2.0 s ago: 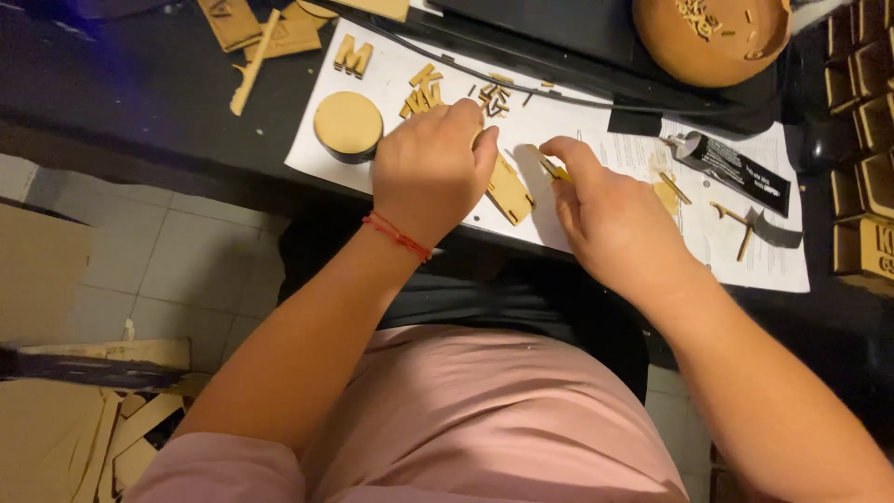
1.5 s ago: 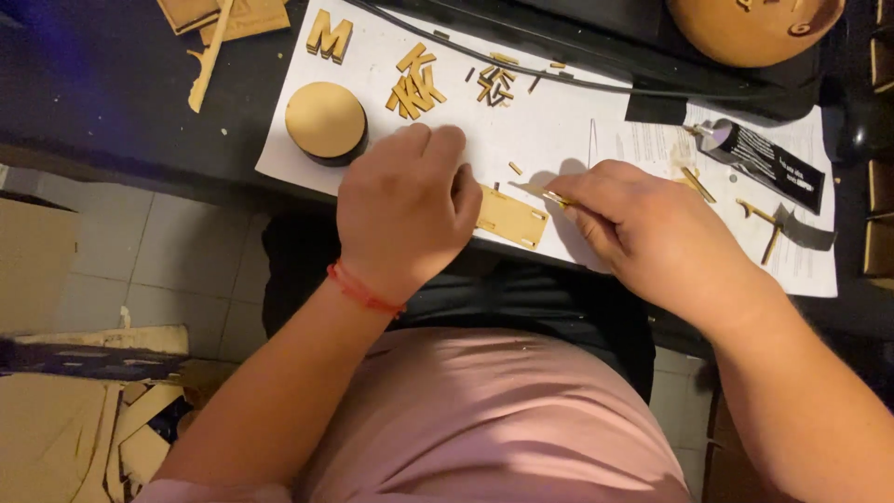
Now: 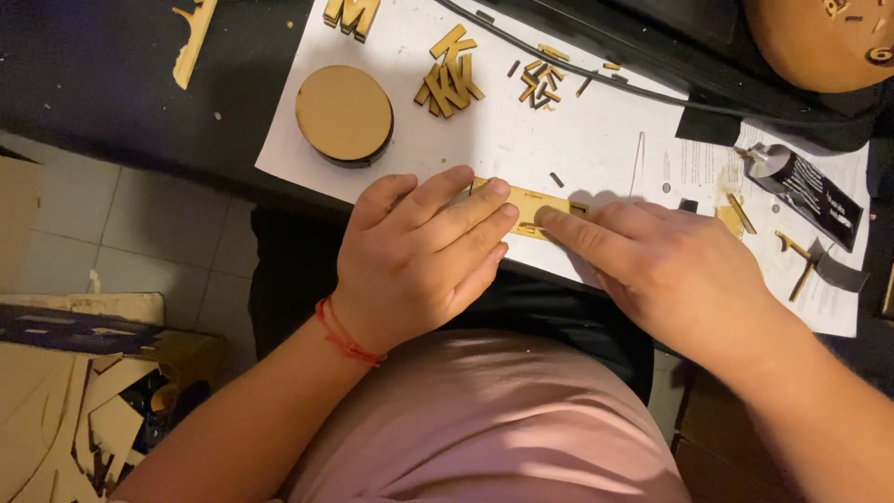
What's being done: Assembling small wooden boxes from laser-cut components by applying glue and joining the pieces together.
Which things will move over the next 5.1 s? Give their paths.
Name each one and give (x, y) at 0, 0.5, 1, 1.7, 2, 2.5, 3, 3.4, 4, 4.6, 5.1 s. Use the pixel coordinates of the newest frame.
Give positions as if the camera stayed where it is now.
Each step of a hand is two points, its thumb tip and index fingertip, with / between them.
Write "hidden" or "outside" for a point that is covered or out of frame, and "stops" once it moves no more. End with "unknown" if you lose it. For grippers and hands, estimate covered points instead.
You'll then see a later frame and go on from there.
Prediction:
yellow utility knife: (559, 232) (556, 235) (576, 205) (581, 204) (589, 202) (593, 205) (605, 208) (594, 206) stops
right hand: (579, 260)/(548, 217) (584, 262)/(546, 219) (602, 220)/(571, 188) (593, 229)/(545, 192) (595, 240)/(541, 192) (593, 239)/(546, 198) (605, 242)/(561, 199) (600, 225)/(554, 194) (598, 222)/(549, 192) (596, 220)/(547, 192) (597, 227)/(551, 196)

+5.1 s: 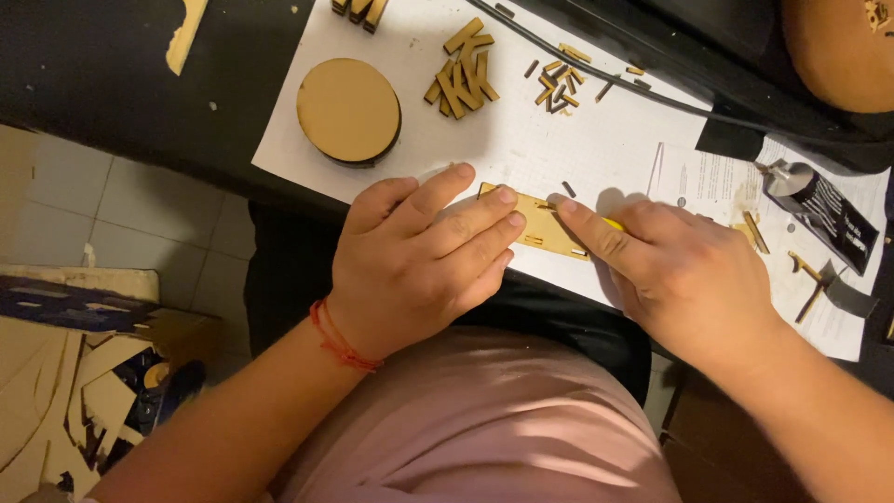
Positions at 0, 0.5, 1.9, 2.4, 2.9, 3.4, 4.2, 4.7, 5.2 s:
slotted rectangular wooden panel: (536, 222) (536, 222) (548, 208) (551, 234) (551, 238) (549, 239) (535, 271) (527, 254) (557, 202)
yellow utility knife: (612, 224) (617, 225) (589, 218) (578, 231) (572, 228) (584, 209) (602, 178) (649, 152) (587, 231)
left hand: (511, 232)/(517, 217) (511, 235)/(517, 218) (507, 200)/(525, 151) (525, 156)/(510, 178) (523, 158)/(506, 177) (512, 160)/(500, 186) (509, 180)/(520, 179) (485, 171)/(512, 159) (520, 178)/(529, 145)
right hand: (611, 239)/(565, 204) (617, 236)/(573, 207) (605, 243)/(584, 204) (590, 257)/(571, 193) (589, 256)/(570, 195) (601, 269)/(561, 196) (575, 207)/(592, 176) (589, 171)/(596, 180) (604, 252)/(585, 212)

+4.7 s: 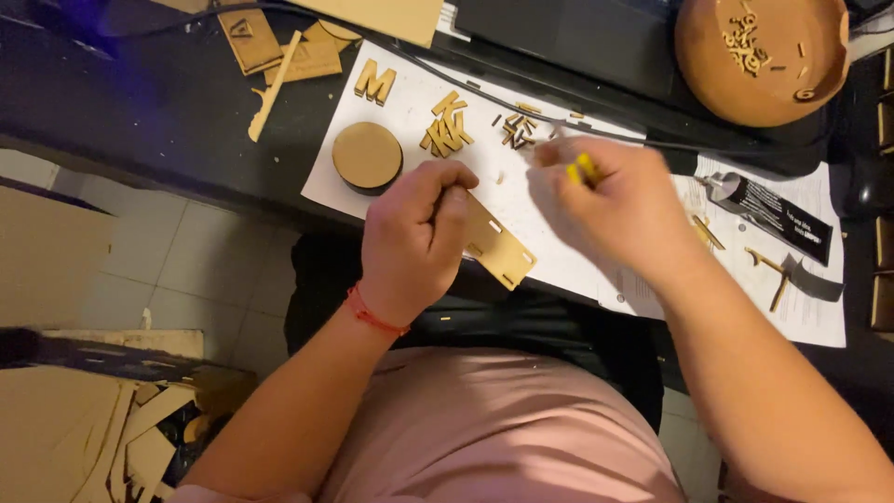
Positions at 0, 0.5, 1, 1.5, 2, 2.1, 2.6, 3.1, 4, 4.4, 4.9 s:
slotted rectangular wooden panel: (493, 243) (516, 209) (513, 221) (514, 221) (515, 224) (514, 223) (513, 220) (522, 203) (548, 229) (541, 231) (540, 224)
yellow utility knife: (581, 169) (546, 232) (535, 240) (534, 244) (534, 244) (531, 243) (540, 243) (605, 239) (592, 231) (617, 194) (583, 201)
left hand: (456, 185)/(475, 177) (484, 191)/(491, 171) (485, 188)/(489, 187) (485, 187)/(486, 196) (485, 185)/(484, 201) (484, 185)/(485, 201) (490, 191)/(482, 207) (494, 205)/(495, 174) (521, 217)/(532, 169) (513, 249)/(530, 171) (512, 240)/(524, 174)
right hand: (541, 188)/(547, 194) (560, 246)/(543, 219) (546, 250)/(559, 256) (545, 259)/(547, 255) (543, 257)/(546, 253) (542, 258)/(546, 254) (561, 255)/(546, 242) (590, 247)/(582, 240) (570, 232)/(556, 216) (602, 202)/(599, 180) (586, 218)/(579, 189)

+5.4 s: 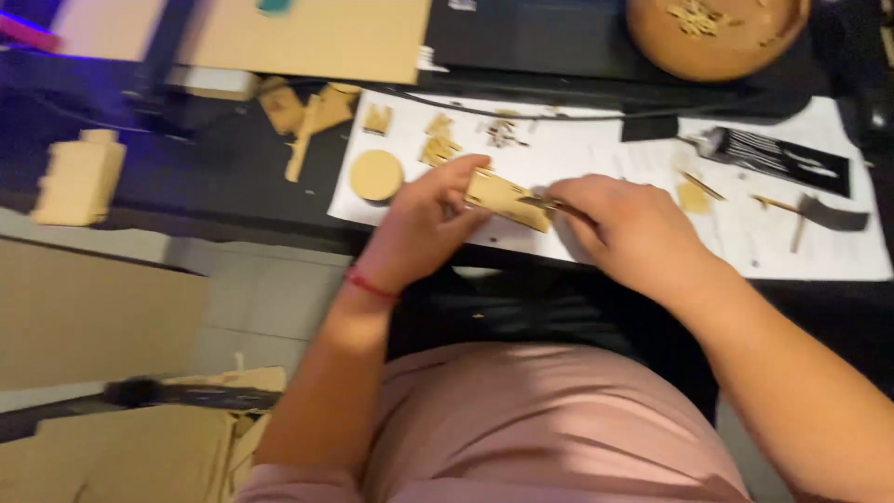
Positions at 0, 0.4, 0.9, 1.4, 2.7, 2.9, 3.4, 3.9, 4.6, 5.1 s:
slotted rectangular wooden panel: (507, 200) (514, 197) (505, 192) (501, 193) (495, 182) (480, 161) (462, 151) (452, 150) (460, 159) (460, 158)
yellow utility knife: (562, 207) (560, 209) (580, 215) (571, 222) (557, 213) (577, 207) (522, 196) (564, 190) stops
black computer mouse: (859, 119) (859, 119) (859, 119) (859, 119) (859, 119) (859, 119) (859, 119) (859, 119) (861, 92) (854, 91)
left hand: (490, 212)/(490, 154) (488, 213)/(493, 160) (478, 206)/(485, 160) (470, 206)/(484, 159) (473, 199)/(475, 153) (462, 181)/(454, 135) (447, 172)/(420, 129) (435, 178)/(414, 132) (437, 180)/(420, 136) (439, 180)/(421, 136)
right hand: (564, 210)/(545, 193) (566, 212)/(545, 199) (589, 225)/(561, 213) (577, 234)/(552, 215) (579, 226)/(545, 210) (582, 222)/(552, 203) (527, 198)/(513, 193) outside (850, 100)/(879, 63) (851, 99)/(877, 62)

